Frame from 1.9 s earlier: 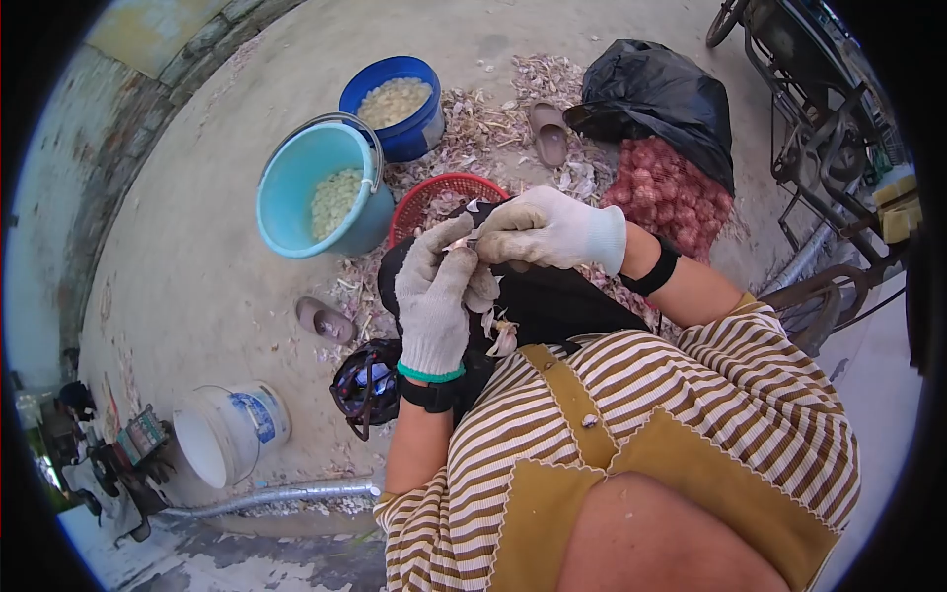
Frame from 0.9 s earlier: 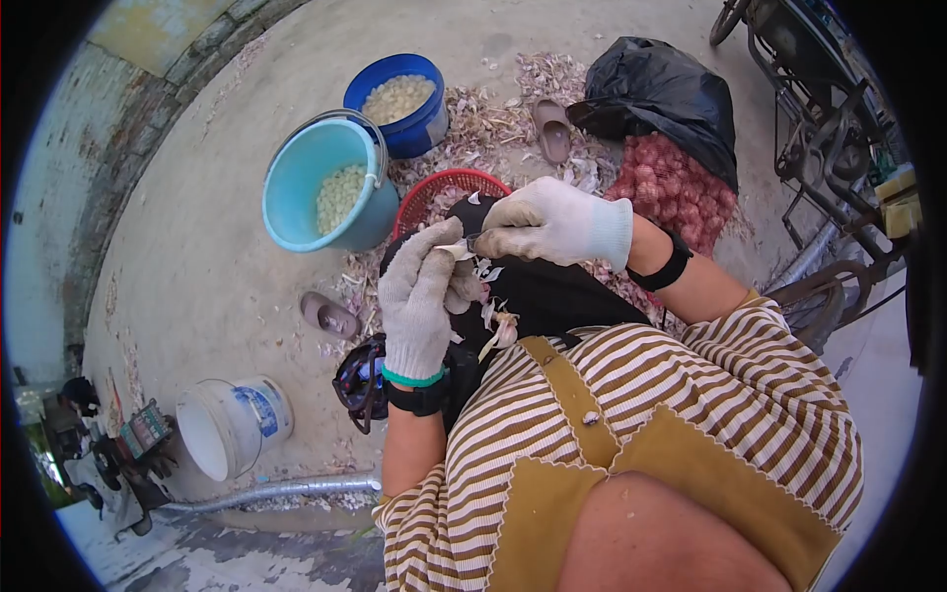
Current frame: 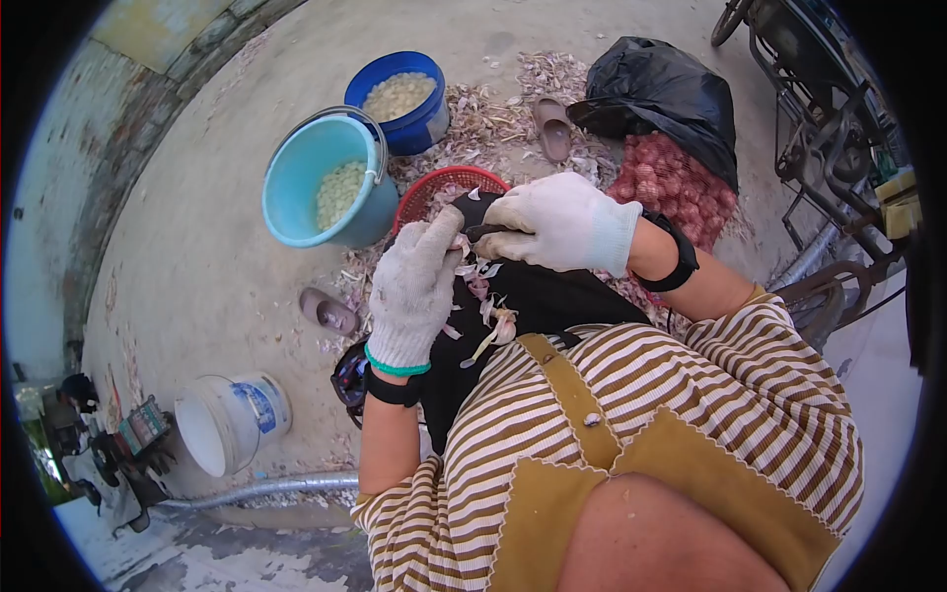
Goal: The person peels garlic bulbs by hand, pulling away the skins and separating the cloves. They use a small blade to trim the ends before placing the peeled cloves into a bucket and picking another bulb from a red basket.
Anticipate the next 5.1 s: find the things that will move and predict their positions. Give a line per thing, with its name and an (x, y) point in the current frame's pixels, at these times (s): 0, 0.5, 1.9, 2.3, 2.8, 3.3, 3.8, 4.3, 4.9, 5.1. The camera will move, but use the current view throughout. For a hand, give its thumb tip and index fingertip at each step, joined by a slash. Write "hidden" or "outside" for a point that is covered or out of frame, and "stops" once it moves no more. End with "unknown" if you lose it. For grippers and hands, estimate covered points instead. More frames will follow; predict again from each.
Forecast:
small metal blade: (479, 231) (477, 252) (476, 244) (486, 230) (463, 238) (470, 241) (501, 187) (527, 201) (535, 215) (525, 230)
small garlic clove: (460, 244) (465, 259) (462, 251) (447, 247) (442, 243) (451, 257) (404, 243) hidden hidden hidden
plump garlic clove: (503, 329) (503, 329) (503, 329) (503, 329) (503, 329) (503, 329) (503, 329) (503, 329) (503, 329) (499, 293)
left hand: (453, 252)/(457, 214) (479, 278)/(471, 230) (468, 259)/(470, 230) (432, 244)/(442, 226) (431, 245)/(431, 229) (438, 253)/(454, 233) (408, 241)/(408, 216) (462, 268)/(453, 246) (488, 345)/(484, 327) (484, 319)/(480, 316)
right hand: (494, 252)/(503, 232) (489, 265)/(494, 263) (486, 251)/(498, 255) (495, 237)/(500, 247) (476, 254)/(481, 240) (481, 247)/(480, 242) (504, 192)/(510, 203) (529, 209)/(532, 215) (534, 224)/(534, 226) (528, 235)/(527, 245)

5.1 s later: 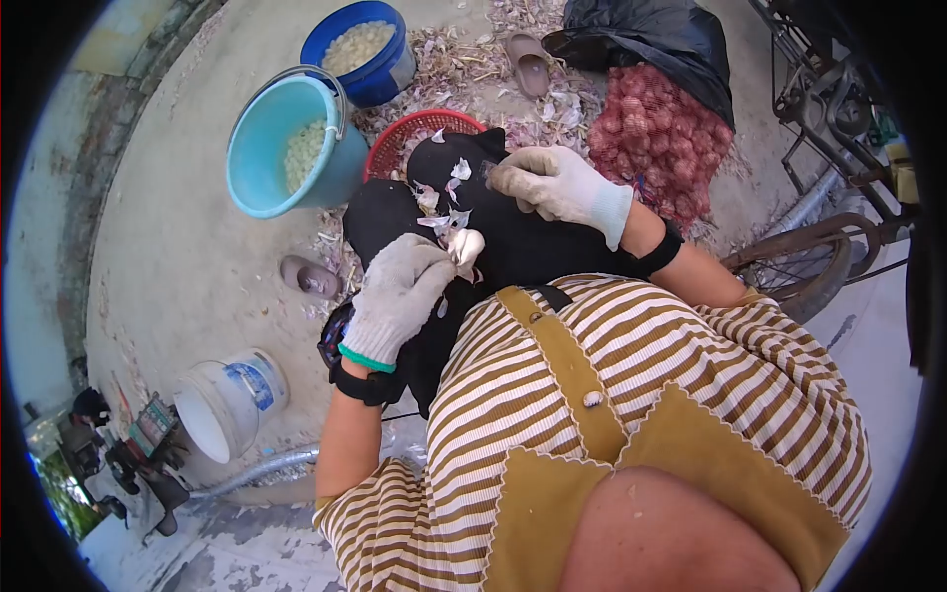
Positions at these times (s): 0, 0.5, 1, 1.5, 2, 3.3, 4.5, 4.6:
small metal blade: (490, 172) (467, 200) (462, 183) (469, 164) hidden (455, 187) (444, 231) (442, 199)
plump garlic clove: (466, 246) (456, 224) (440, 215) (447, 209) (454, 200) (425, 235) (437, 246) (439, 253)
dry garlic stalk: hidden hidden (401, 188) (390, 179) (287, 266) hidden hidden hidden
left hand: (452, 276)/(448, 273) (460, 259)/(458, 248) (445, 214)/(427, 192) (404, 214)/(424, 202) (268, 286)/(269, 281) (409, 231)/(418, 209) (417, 231)/(422, 219) (419, 238)/(430, 221)
right hand: (493, 177)/(495, 188) (457, 229)/(449, 202) (438, 201)/(447, 186) (420, 191)/(429, 208) (459, 143)/(433, 229) (413, 192)/(425, 220) (468, 244)/(467, 227) (463, 210)/(463, 195)

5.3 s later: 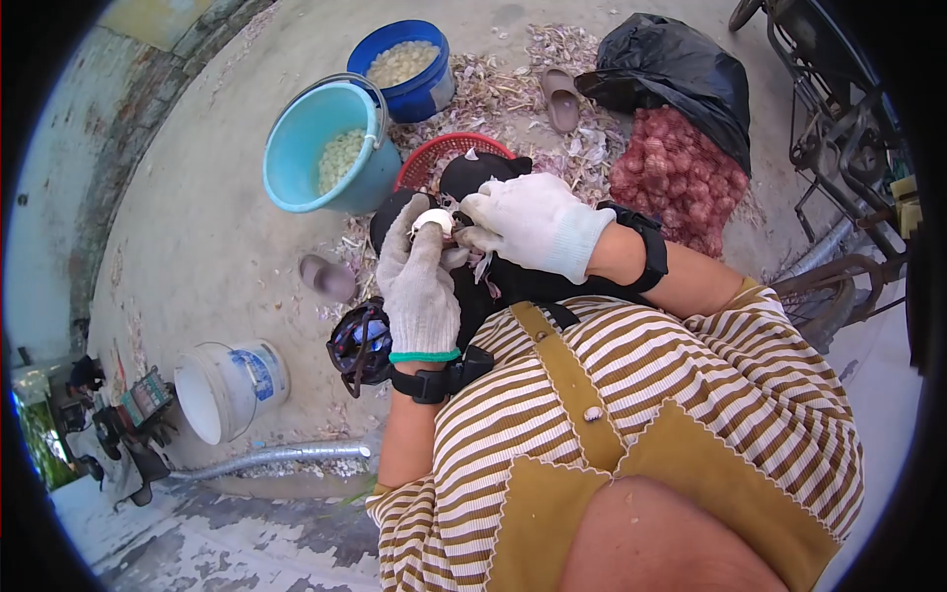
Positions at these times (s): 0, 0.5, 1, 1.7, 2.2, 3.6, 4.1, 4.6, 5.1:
small metal blade: (460, 219) (468, 211) (466, 230) (478, 186) (476, 236) (508, 188) (514, 199) (432, 187) (439, 201)
plump garlic clove: (435, 222) (448, 226) (443, 238) (443, 248) (460, 253) (410, 256) hidden hidden hidden
pink garlic clove: hidden (446, 266) (447, 264) hidden hidden (415, 297) (298, 181) (391, 186) (433, 204)
left hand: (427, 227)/(422, 201) (430, 246)/(438, 217) (421, 226)/(441, 208) (448, 248)/(453, 223) (464, 264)/(459, 243) (410, 257)/(425, 225) (275, 161)/(288, 155) (373, 172)/(370, 149) (412, 178)/(403, 167)
right hand: (471, 238)/(482, 218) (480, 226)/(482, 212) (482, 249)/(485, 235) (475, 186)/(488, 198) (499, 255)/(490, 230) (514, 202)/(511, 193) (512, 216)/(513, 210) (432, 208)/(428, 186) (459, 215)/(463, 194)

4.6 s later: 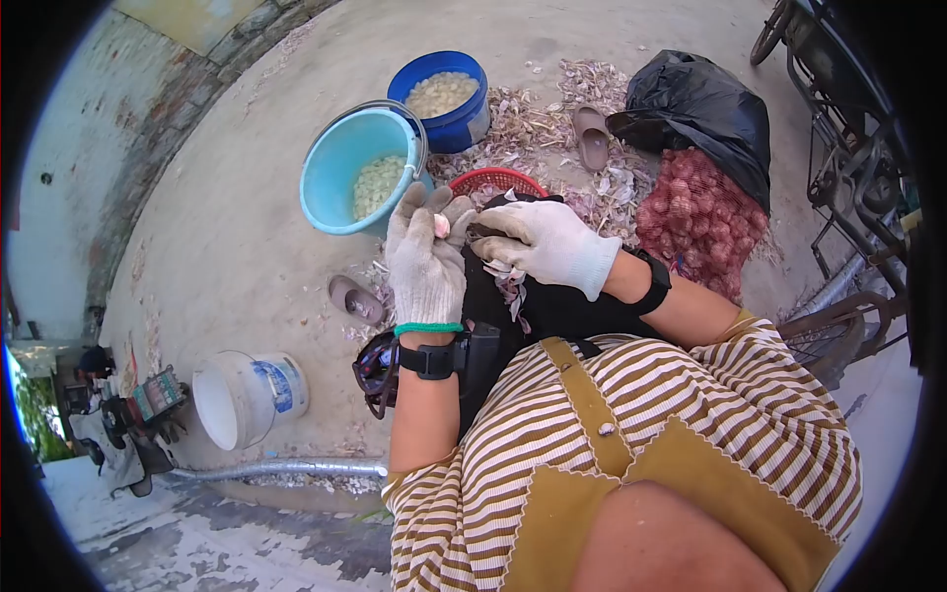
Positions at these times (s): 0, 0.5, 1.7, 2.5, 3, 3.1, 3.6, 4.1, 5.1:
small metal blade: (481, 229) (486, 242) (518, 225) (515, 254) (530, 243) (522, 253) (517, 255) (530, 210) (566, 170)
pink garlic clove: (441, 225) (480, 245) (472, 256) (503, 265) (481, 265) (490, 266) (492, 269) (489, 280) hidden
left hand: (425, 210)/(422, 187) (462, 219)/(451, 206) (475, 263)/(470, 239) (498, 271)/(502, 245) (480, 277)/(476, 246) (487, 277)/(486, 245) (498, 283)/(497, 242) (502, 286)/(502, 245) (454, 285)/(439, 252)
right hand: (481, 250)/(476, 228) (504, 257)/(507, 237) (521, 245)/(518, 238) (530, 268)/(546, 252) (539, 263)/(536, 251) (533, 270)/(528, 259) (529, 271)/(524, 257) (534, 223)/(534, 221) (560, 179)/(563, 177)

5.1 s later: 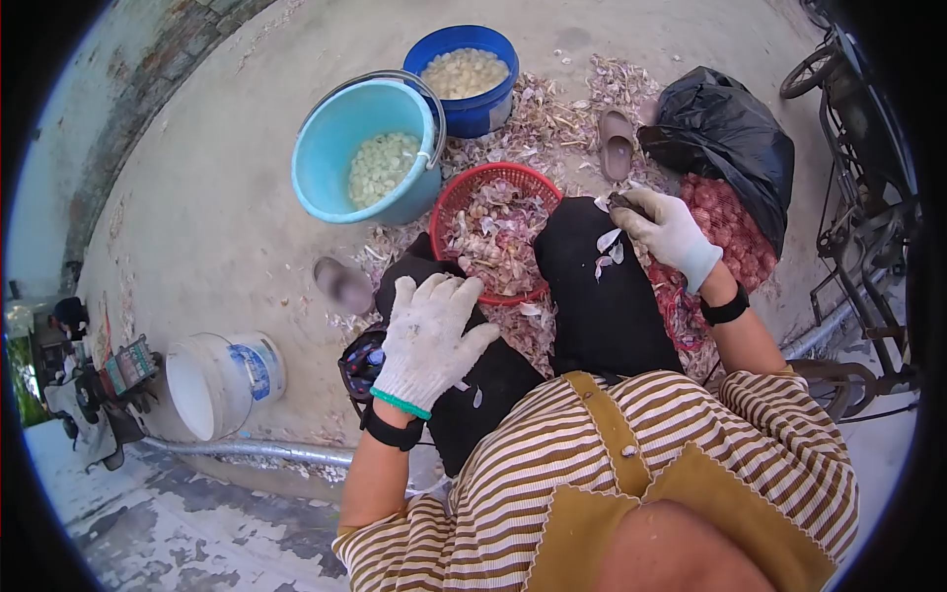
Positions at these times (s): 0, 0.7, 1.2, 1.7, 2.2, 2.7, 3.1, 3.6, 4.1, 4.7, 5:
small metal blade: (621, 203) (647, 194) (673, 201) (662, 195) (642, 200) (654, 203) (678, 218) (667, 262) (692, 257) (676, 285) (686, 286)
garlic bulb with stalk: hidden hidden hidden (487, 248) (519, 188) (620, 215) (635, 234) (624, 252) (643, 263) (643, 281) (641, 293)
left hand: (489, 322)/(475, 281) (477, 224)/(475, 223) (500, 254)/(496, 242) (503, 250)/(493, 249) (500, 168)/(521, 166) (646, 236)/(613, 161) (647, 252)/(615, 199) (602, 244)/(590, 212) (642, 276)/(625, 240) (630, 275)/(632, 260) (621, 268)/(618, 265)
right hand: (616, 214)/(614, 207) (648, 206)/(640, 192) (664, 202)/(652, 193) (655, 193)/(640, 190) (638, 214)/(627, 190) (636, 204)/(616, 206) (660, 214)/(645, 232) (639, 287)/(638, 226) (671, 260)/(639, 235) (639, 311)/(638, 256) (656, 303)/(641, 258)

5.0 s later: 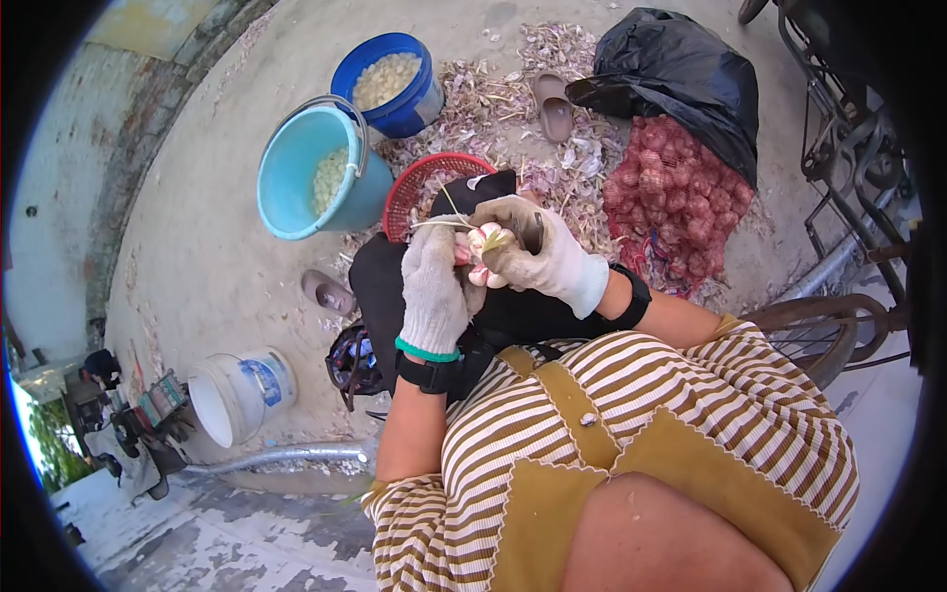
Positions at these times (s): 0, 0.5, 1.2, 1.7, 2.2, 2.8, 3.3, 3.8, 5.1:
small metal blade: (534, 234) (533, 243) (464, 265) (452, 246) (473, 223) (459, 241) (431, 266) (447, 269) (448, 286)
garlic bulb with stalk: (490, 252) (503, 217) (463, 336) stops
pink unpeeled garlic cloves: (460, 252) (416, 247) (393, 279) (426, 265) (408, 278) (421, 274) (425, 278) (432, 280) (433, 295)
left hand: (450, 233)/(463, 230) (396, 242)/(420, 220) (369, 269)/(393, 254) (421, 267)/(420, 243) (384, 264)/(410, 249) (427, 278)/(429, 253) (422, 279)/(421, 263) (422, 289)/(419, 268) (416, 284)/(434, 270)
right hand: (486, 259)/(475, 218) (525, 192)/(493, 215) (452, 291)/(472, 290) (432, 275)/(444, 280) (439, 241)/(446, 265) (422, 248)/(433, 278) (432, 269)/(435, 279) (450, 294)/(461, 267) (463, 307)/(466, 272)

